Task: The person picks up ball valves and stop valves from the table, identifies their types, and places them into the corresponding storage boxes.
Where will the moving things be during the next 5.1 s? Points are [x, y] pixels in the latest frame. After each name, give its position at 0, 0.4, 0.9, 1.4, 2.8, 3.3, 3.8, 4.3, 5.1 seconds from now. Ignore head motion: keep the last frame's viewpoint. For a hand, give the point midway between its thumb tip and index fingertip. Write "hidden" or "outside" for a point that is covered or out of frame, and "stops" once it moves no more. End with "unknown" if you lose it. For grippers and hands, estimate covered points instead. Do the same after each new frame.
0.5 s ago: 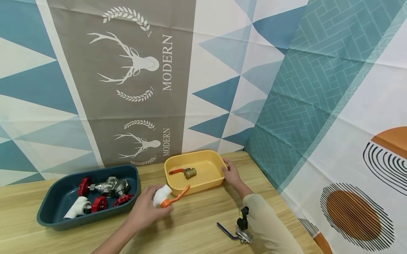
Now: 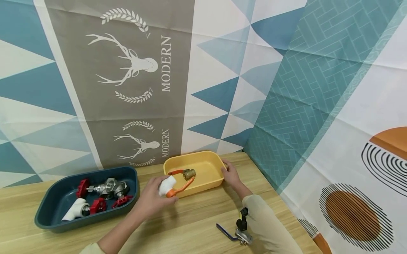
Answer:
white plastic ball valve with orange lever: [169, 187] [171, 180] [171, 176] [173, 174] [179, 172] [180, 172] [182, 172] [183, 171] [190, 167]
left hand: [169, 188] [172, 180] [171, 177] [172, 175] [178, 174] [179, 174] [181, 174] [182, 173] [189, 169]

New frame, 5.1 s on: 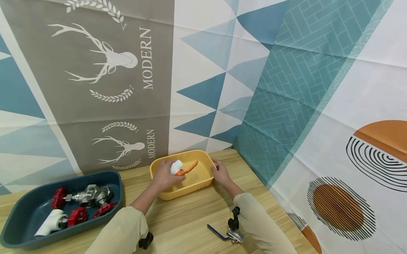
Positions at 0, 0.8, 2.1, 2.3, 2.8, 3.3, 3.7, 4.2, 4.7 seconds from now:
white plastic ball valve with orange lever: [177, 168] [182, 166] [188, 165] [189, 166] [192, 170] [192, 172] [192, 174] stops
left hand: [176, 170] [181, 168] [187, 168] [188, 169] [191, 173] [190, 175] [190, 178] [189, 182] [189, 181]

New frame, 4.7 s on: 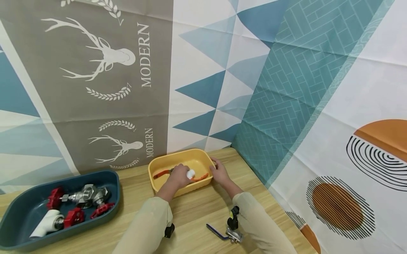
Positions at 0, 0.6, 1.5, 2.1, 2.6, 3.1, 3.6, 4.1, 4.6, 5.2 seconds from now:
left hand: [188, 180] [188, 179] [182, 174] [169, 172] [155, 172] [145, 176] stops
right hand: [206, 162] [206, 162] [206, 163] [207, 163] [206, 163] [211, 165] [209, 183] [214, 217] [221, 238] [225, 239]

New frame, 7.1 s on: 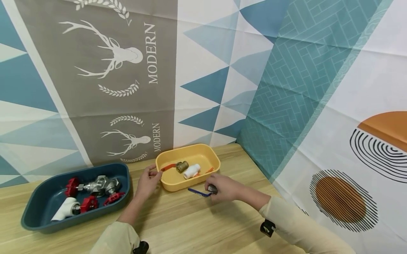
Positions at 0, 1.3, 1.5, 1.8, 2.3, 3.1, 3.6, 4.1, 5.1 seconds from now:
steel ball valve with blue lever: [212, 190] [205, 167] [205, 165] [205, 163] [204, 161] [201, 160] stops
right hand: [206, 196] [199, 172] [199, 170] [199, 167] [197, 165] [195, 164] stops

